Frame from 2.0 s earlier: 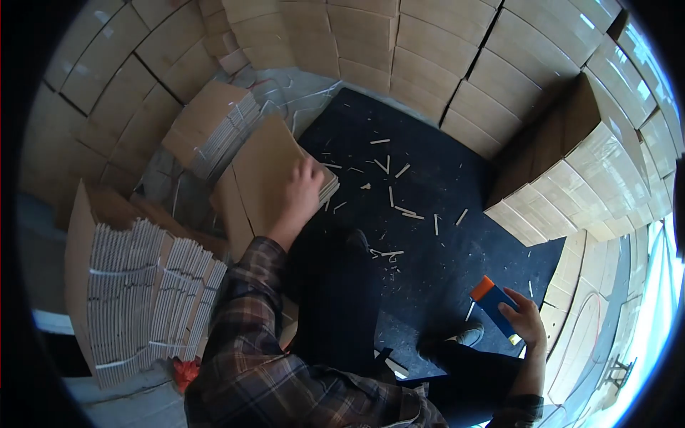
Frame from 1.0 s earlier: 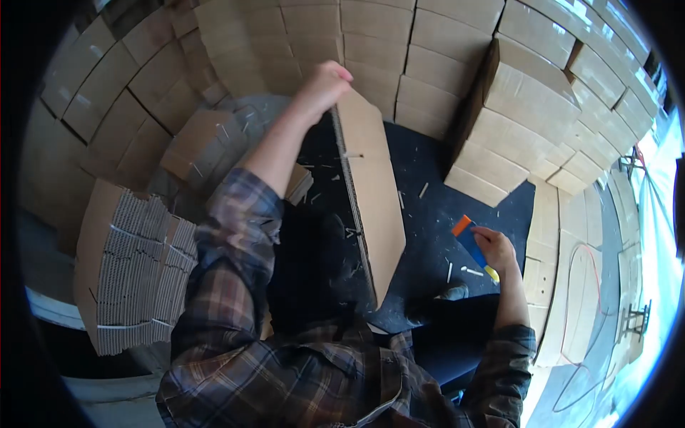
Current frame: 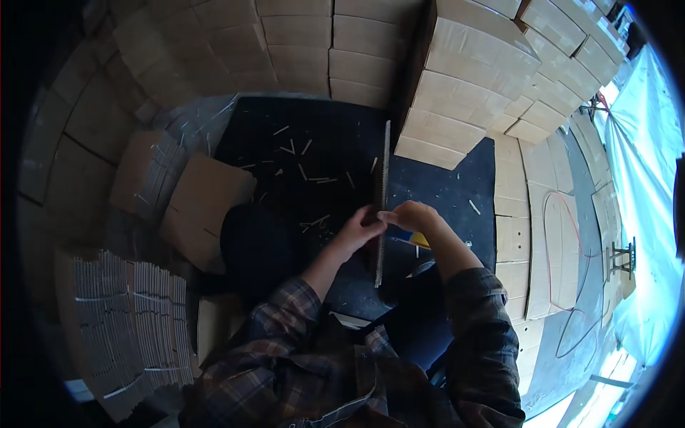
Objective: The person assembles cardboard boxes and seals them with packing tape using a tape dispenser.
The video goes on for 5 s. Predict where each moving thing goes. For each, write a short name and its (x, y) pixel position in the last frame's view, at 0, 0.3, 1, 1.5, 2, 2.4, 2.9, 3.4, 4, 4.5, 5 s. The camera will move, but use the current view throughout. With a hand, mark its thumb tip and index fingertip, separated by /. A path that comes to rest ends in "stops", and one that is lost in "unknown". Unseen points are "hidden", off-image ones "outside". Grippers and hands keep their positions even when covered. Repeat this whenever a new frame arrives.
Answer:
brown cardboard box: (382, 203) (379, 201) (382, 216) (360, 230) (355, 228) (367, 217) (366, 218) stops
blue and orange tape dispenser: (413, 234) (412, 235) (440, 243) (424, 231) (424, 231) (433, 223) (428, 222) (431, 221) (429, 222) (424, 227) (423, 229)
left hand: (386, 220)/(373, 206) (390, 173)/(375, 163) (349, 207)/(347, 192) (348, 250)/(349, 233) (363, 263)/(345, 272) (370, 248)/(354, 260) (375, 247)/(378, 225) (376, 226)/(378, 200) (407, 189)/(406, 197) (381, 203)/(371, 207) (363, 217)/(354, 193)
right hand: (379, 213)/(394, 221) (376, 213)/(393, 226) (417, 213)/(421, 220) (392, 212)/(398, 218) (393, 212)/(400, 218) (407, 202)/(412, 213) (401, 206)/(407, 215) (402, 206)/(409, 214) (394, 211)/(406, 216) (387, 213)/(400, 213) (383, 217)/(395, 219)

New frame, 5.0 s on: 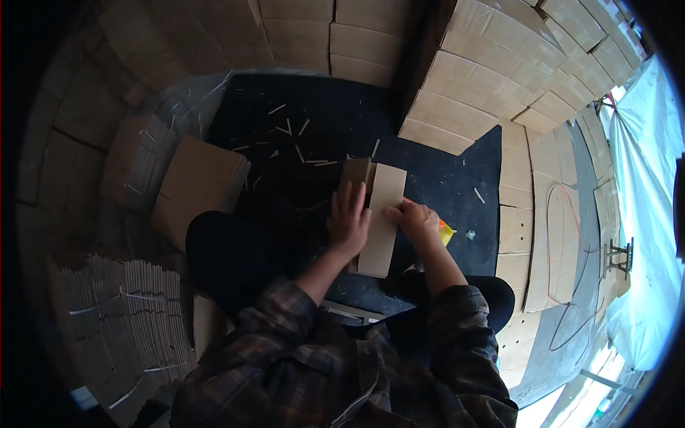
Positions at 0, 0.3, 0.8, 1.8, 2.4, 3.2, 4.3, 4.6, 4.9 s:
blue and orange tape dispenser: (430, 223) (429, 222) (437, 228) (373, 178) (371, 179) (385, 184) (382, 186) (387, 186) (390, 185)
left hand: (366, 210)/(357, 183) (372, 212)/(362, 187) (372, 226)/(368, 201) (347, 200)/(347, 195) (343, 170)/(346, 172) (324, 172)/(326, 175) (340, 200)/(335, 193) (393, 245)/(377, 208) (402, 245)/(383, 201)
right hand: (388, 209)/(400, 210) (387, 211)/(400, 213) (392, 212)/(406, 210) (377, 162)/(382, 160) (370, 163)/(379, 162) (381, 169)/(388, 170) (375, 167)/(385, 171) (379, 168)/(389, 173) (377, 169)/(392, 173)

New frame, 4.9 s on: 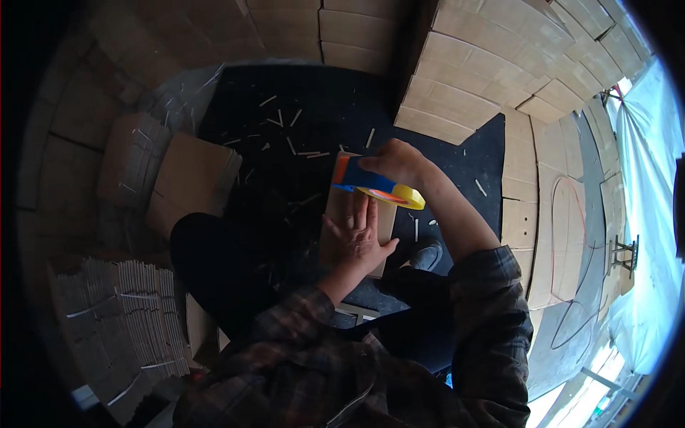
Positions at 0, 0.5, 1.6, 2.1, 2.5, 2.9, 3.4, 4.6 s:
blue and orange tape dispenser: (376, 181) (420, 192) (451, 205) (429, 197) (426, 202) (449, 213) (405, 268) (365, 248)
left hand: (393, 243)/(371, 196) (389, 240)/(372, 199) (387, 240)/(375, 201) (385, 240)/(374, 200) (387, 241)/(372, 199) (376, 226)/(361, 198) (343, 233)/(370, 241) (316, 221)/(317, 222)
right hand: (360, 164)/(379, 167) (416, 187)/(430, 184) (454, 201)/(459, 200) (417, 184)/(430, 184) (398, 195)/(402, 191) (454, 207)/(464, 210) (417, 267)/(421, 257) (357, 239)/(382, 240)

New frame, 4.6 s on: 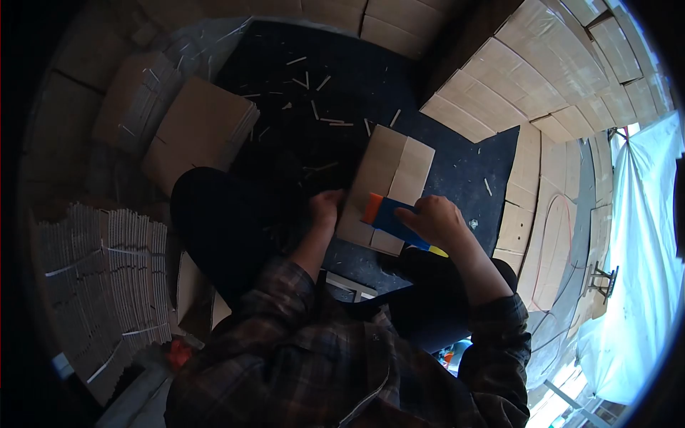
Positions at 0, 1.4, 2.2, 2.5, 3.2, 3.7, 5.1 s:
blue and orange tape dispenser: (401, 223) (422, 232) (444, 238) (442, 233) (432, 231) (447, 137) (494, 195)
left hand: (338, 190)/(337, 190) (376, 237)/(362, 176) (379, 237)/(366, 177) (381, 237)/(366, 176) (355, 194)/(360, 195) (350, 224)/(348, 234) (357, 153)/(336, 143)
right hand: (397, 213)/(416, 217) (421, 232)/(434, 226) (445, 235)/(451, 235) (436, 225)/(447, 227) (406, 217)/(408, 217) (447, 139)/(458, 139) (517, 192)/(496, 192)

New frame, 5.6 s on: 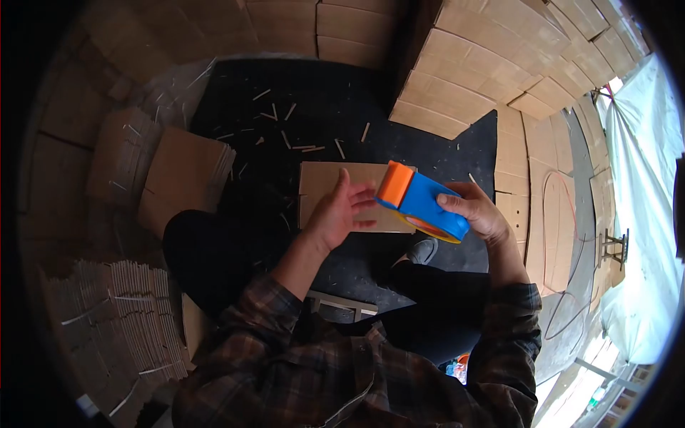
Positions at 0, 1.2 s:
blue and orange tape dispenser: (422, 203) (369, 195)
left hand: (348, 170)/(373, 186) (303, 177)/(305, 180)
right hand: (439, 198)/(432, 196) (370, 193)/(383, 188)

